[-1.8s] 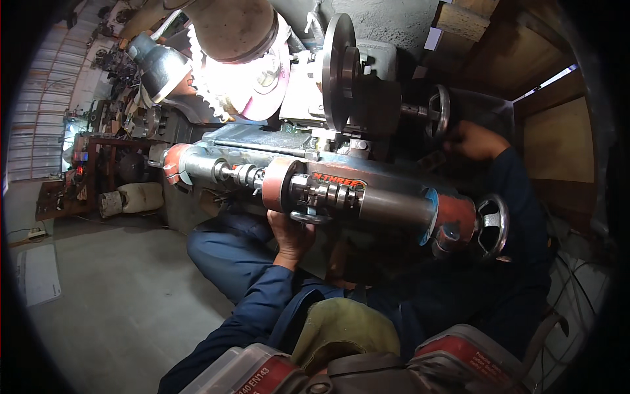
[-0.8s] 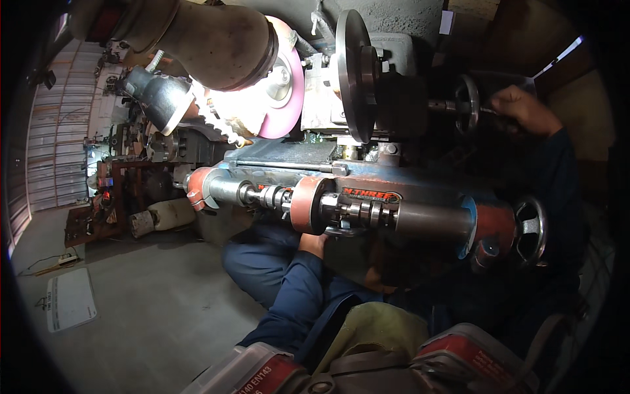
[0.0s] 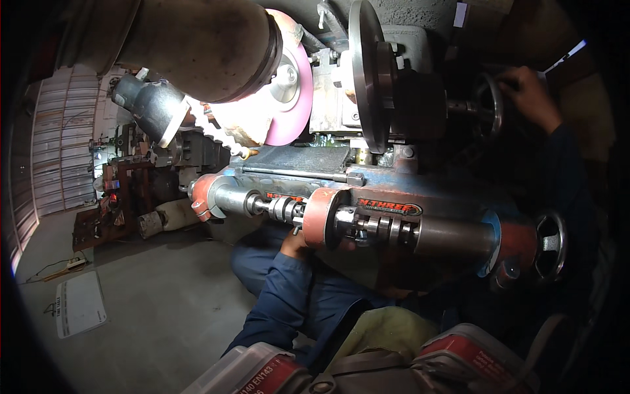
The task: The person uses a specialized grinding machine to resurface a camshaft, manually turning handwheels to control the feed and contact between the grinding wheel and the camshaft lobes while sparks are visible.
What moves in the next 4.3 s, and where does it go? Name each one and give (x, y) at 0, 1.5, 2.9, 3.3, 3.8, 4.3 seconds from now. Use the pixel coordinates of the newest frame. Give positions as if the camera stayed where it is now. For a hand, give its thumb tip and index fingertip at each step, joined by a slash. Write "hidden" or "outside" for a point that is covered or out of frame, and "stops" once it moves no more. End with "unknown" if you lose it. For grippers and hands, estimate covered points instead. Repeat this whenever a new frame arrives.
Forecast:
left hand: (362, 243)/(358, 203) (372, 240)/(367, 212) (377, 243)/(370, 212) (380, 242)/(372, 213) (386, 239)/(381, 215) (360, 238)/(359, 203)
right hand: (501, 86)/(501, 78) (502, 88)/(498, 80) (512, 90)/(510, 80) (492, 107)/(487, 91) (493, 119)/(488, 106) (507, 154)/(502, 135)

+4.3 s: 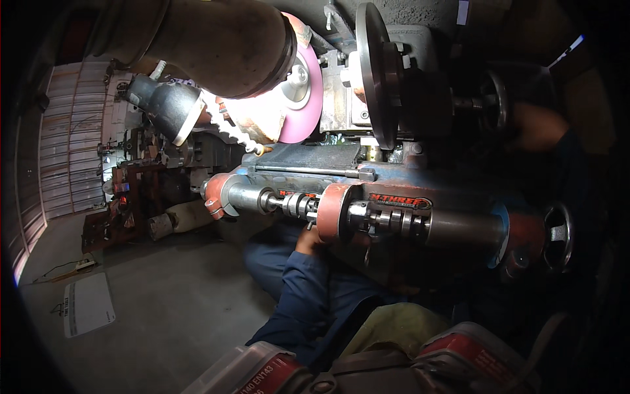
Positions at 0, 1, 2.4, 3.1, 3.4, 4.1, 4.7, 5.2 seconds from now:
chrome feed handwheel with crank handle: (360, 240) (363, 238) (376, 225) (380, 227) (386, 222) (387, 220) (387, 228) (386, 225)
left hand: (371, 235)/(369, 200) (371, 239)/(374, 199) (375, 237)/(382, 210) (381, 239)/(383, 223) (382, 237)/(381, 224) stops
right hand: (512, 148)/(507, 129) (516, 134)/(513, 124) (519, 116)/(520, 112) (517, 130)/(516, 123) (506, 103)/(496, 90) (506, 119)/(501, 112) (521, 123)/(516, 114) (505, 79)/(500, 72)

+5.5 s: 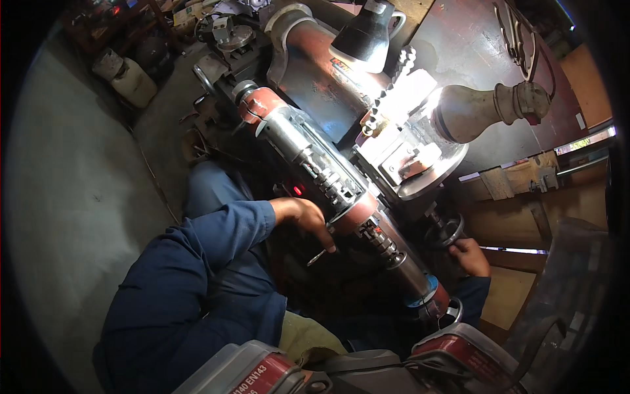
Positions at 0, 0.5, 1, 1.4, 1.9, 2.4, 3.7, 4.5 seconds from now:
chrome feed handwheel with crank handle: (323, 244) (305, 214) (327, 230) (320, 226) (304, 204) (339, 247) hidden hidden
off-white cloth rag: hidden hidden hidden hidden hidden hidden (379, 341) (403, 282)
left hand: (331, 251)/(321, 239) (317, 248)/(331, 222) (337, 257)/(338, 261) (312, 237)/(317, 238) (312, 231)/(313, 235) (283, 274)/(293, 265) (391, 315)/(404, 293) (404, 258)/(411, 260)
right hand: (450, 251)/(448, 246) (458, 225)/(460, 219) (461, 233)/(465, 229) (439, 248)/(441, 245) (412, 350)/(419, 347) outside (379, 364)/(397, 356) (386, 308)/(397, 290)

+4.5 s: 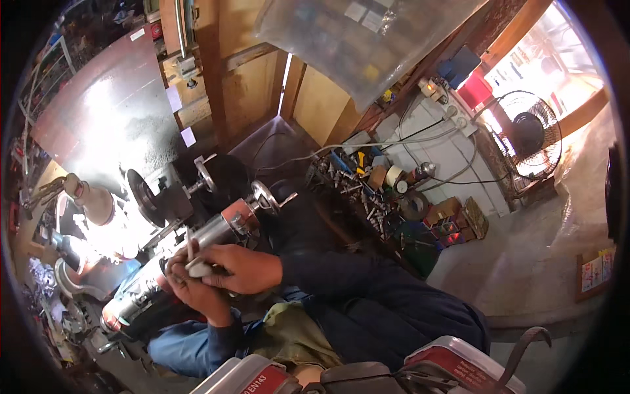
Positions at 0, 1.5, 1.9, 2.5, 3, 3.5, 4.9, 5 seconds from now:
off-white cloth rag: (195, 262) (165, 213) (162, 215) (165, 215) (168, 213) (169, 213) (153, 214) (163, 200)
large steel disc: (145, 198) (157, 193) (152, 197) (152, 199) (153, 199) (151, 197) (147, 201) (147, 201)
left hand: (174, 264)/(183, 252) (166, 218)/(161, 205) (157, 222)/(158, 208) (161, 224)/(160, 211) (164, 221)/(162, 209) (161, 223)/(162, 209) (141, 224)/(144, 204) (142, 223)/(160, 191)
right hand: (210, 278)/(200, 267) (163, 184)/(161, 180) (150, 180)/(150, 186) (152, 178)/(154, 198) (153, 177)/(154, 195) (151, 178)/(153, 198) (172, 203)/(150, 173) (193, 233)/(163, 184)

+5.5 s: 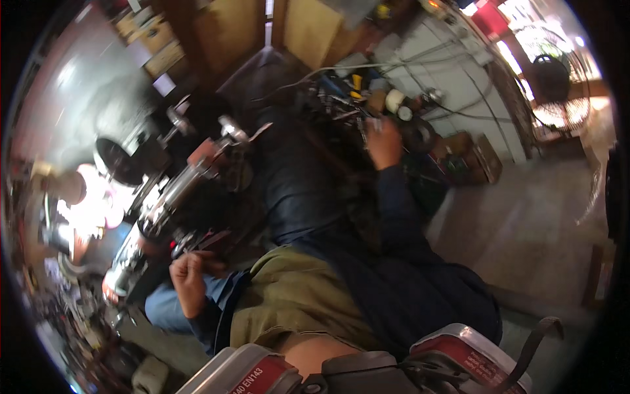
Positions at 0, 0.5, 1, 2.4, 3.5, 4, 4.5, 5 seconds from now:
chrome spindle handwheel: (234, 131) (234, 131) (238, 124) (220, 107) (216, 108) (212, 114) (220, 109) (237, 93)
red and steel cradle with camshaft: (150, 234) (151, 229) (162, 214) (156, 178) (157, 176) (156, 177) (160, 172) (165, 169)
left hand: (193, 257)/(207, 255) (106, 303)/(101, 301) (105, 281)/(102, 279) (95, 250)/(96, 247) (90, 254)/(82, 242) stops
right hand: (368, 120)/(377, 119) (281, 131)/(305, 102) (241, 110)/(256, 104) (236, 63)/(229, 81) (238, 58)/(227, 77) (233, 59)/(221, 79) (235, 59)/(219, 79) (259, 51)/(247, 63)

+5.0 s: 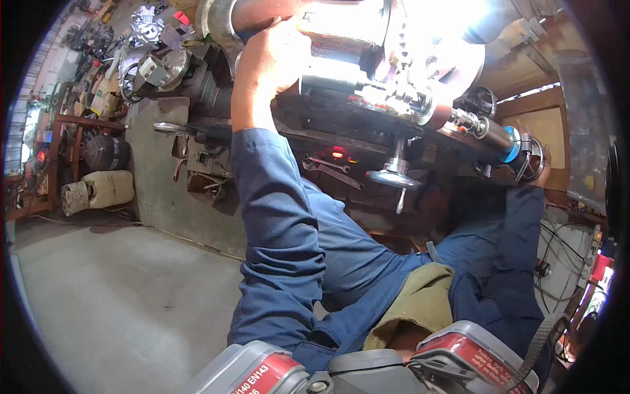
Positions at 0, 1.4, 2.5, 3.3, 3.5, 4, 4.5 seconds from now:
chrome feed handwheel with crank handle: (394, 178) (394, 178) (394, 178) (391, 182) (391, 182) (379, 189) (386, 183)
red and steel cradle with camshaft: (437, 108) (432, 105) (408, 109) (398, 112) stops
left hand: (303, 39)/(303, 26) (297, 39)/(295, 25) (275, 47)/(275, 50) stops
right hand: (550, 151)/(533, 140) (548, 161)/(532, 145) (416, 211)/(406, 206) (362, 211)/(376, 204) (378, 212)/(375, 202) (383, 207)/(376, 195) (350, 204)/(346, 201)

